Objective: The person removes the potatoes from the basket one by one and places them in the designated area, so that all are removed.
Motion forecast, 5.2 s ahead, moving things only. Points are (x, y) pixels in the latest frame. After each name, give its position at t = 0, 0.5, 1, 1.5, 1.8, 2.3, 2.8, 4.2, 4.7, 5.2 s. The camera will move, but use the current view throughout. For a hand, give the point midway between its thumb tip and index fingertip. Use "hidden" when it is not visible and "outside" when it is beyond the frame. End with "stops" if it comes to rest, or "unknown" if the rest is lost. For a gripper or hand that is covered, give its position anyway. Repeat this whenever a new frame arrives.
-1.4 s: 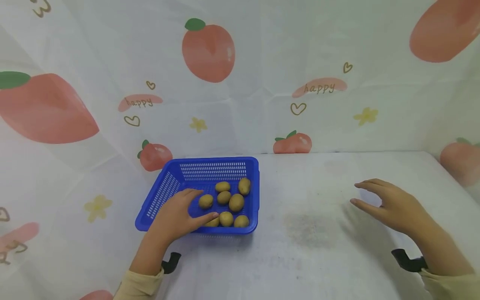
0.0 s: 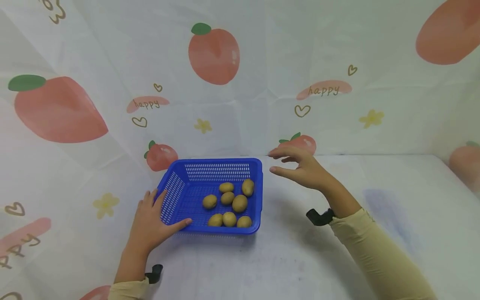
small yellow potato: (210, 202) (210, 202) (210, 202) (210, 202) (210, 202) (210, 201) (211, 202) (209, 176) (267, 161) (305, 183)
right hand: (269, 164) (222, 155) (192, 165) (194, 188) (199, 197) (202, 202) (204, 203) (204, 177) (266, 161) (304, 184)

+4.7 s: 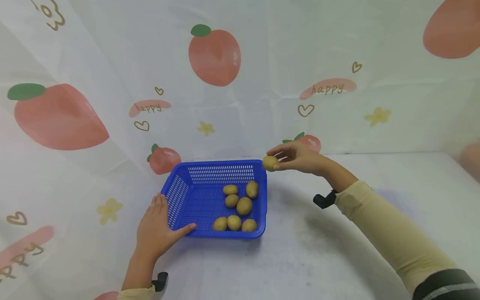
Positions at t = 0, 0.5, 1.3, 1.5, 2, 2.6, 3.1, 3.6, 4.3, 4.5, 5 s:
small yellow potato: (270, 163) (309, 184) (324, 192) stops
right hand: (269, 162) (309, 185) (323, 191) (324, 191) (325, 191) (312, 182) (280, 171) (234, 149) (210, 172) (213, 180) (219, 188)

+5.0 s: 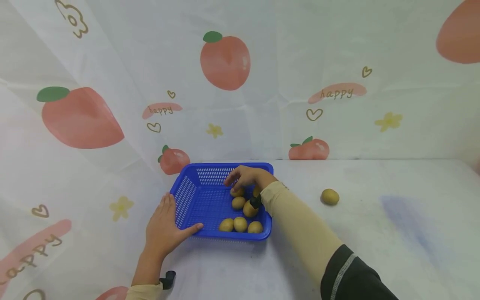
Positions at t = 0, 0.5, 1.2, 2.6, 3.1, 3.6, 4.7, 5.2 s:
small yellow potato: (237, 192) (237, 192) (233, 189) (297, 169) (344, 181) (351, 196) (352, 197) (347, 199)
right hand: (226, 189) (229, 192) (226, 187) (294, 166) (343, 178) (350, 192) (350, 192) (347, 183)

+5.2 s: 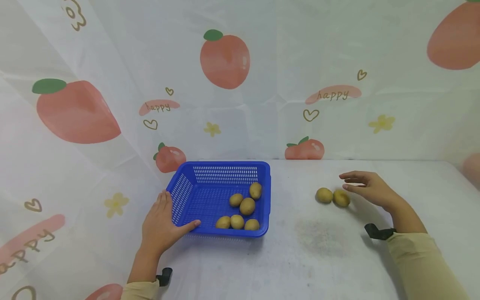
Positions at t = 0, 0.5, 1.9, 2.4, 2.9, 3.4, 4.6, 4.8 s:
small brownish potato: (236, 200) (236, 200) (236, 200) (236, 200) (236, 200) (234, 200) (273, 161) (296, 161)
right hand: (341, 183) (314, 159) (212, 175) (221, 193) (227, 201) (227, 201) (270, 158) (294, 159)

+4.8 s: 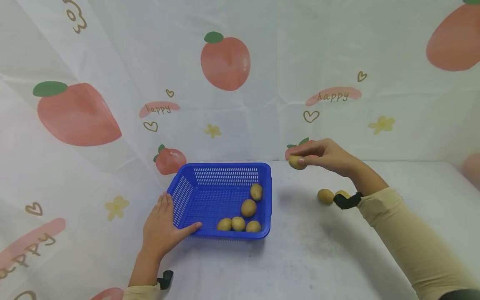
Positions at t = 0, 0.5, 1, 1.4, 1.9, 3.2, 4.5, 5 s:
small brownish potato: (297, 163) (349, 181) (360, 197) stops
right hand: (295, 160) (348, 178) (361, 193) (360, 196) (361, 185) (214, 179) (219, 229) (220, 229)

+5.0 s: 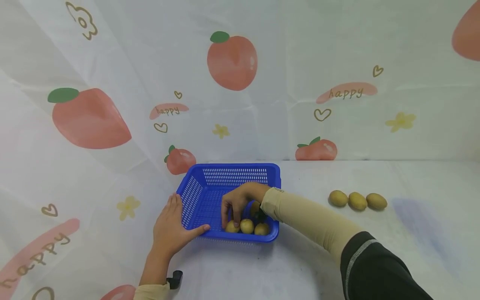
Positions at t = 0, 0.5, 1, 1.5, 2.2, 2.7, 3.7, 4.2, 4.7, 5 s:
oblong yellow potato: (233, 227) (228, 216) (264, 174) (347, 171) (401, 197) (398, 204) stops
right hand: (228, 231) (222, 218) (263, 174) (351, 170) (405, 197) (402, 203) (357, 169) (270, 164) (220, 190) (227, 214)

